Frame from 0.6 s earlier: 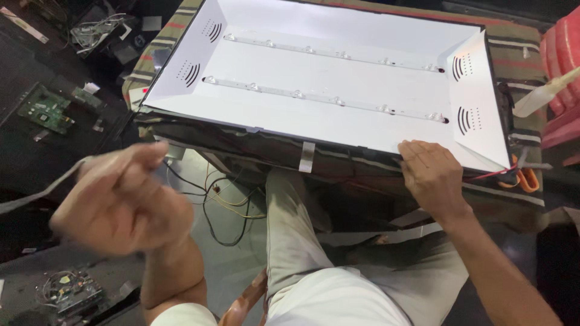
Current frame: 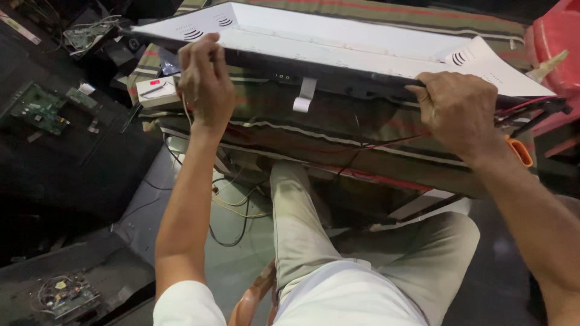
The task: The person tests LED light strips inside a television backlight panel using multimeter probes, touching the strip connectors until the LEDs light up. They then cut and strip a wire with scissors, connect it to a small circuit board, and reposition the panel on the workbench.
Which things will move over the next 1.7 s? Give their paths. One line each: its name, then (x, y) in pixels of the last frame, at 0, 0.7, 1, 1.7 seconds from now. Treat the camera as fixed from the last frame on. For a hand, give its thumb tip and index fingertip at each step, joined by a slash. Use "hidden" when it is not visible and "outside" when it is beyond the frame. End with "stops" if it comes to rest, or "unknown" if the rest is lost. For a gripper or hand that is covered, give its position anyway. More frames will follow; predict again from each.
white TV backlight panel: (340, 56) (328, 65) (325, 64) (329, 74)
thin grey-white wire: (187, 110) (230, 78) (228, 89) hidden
left hand: (217, 48)/(215, 47) (227, 79)/(226, 79) (224, 92)/(223, 92) outside
right hand: (409, 90)/(421, 85) (410, 151)/(421, 132) (474, 172)/(503, 152) (481, 83)/(494, 88)

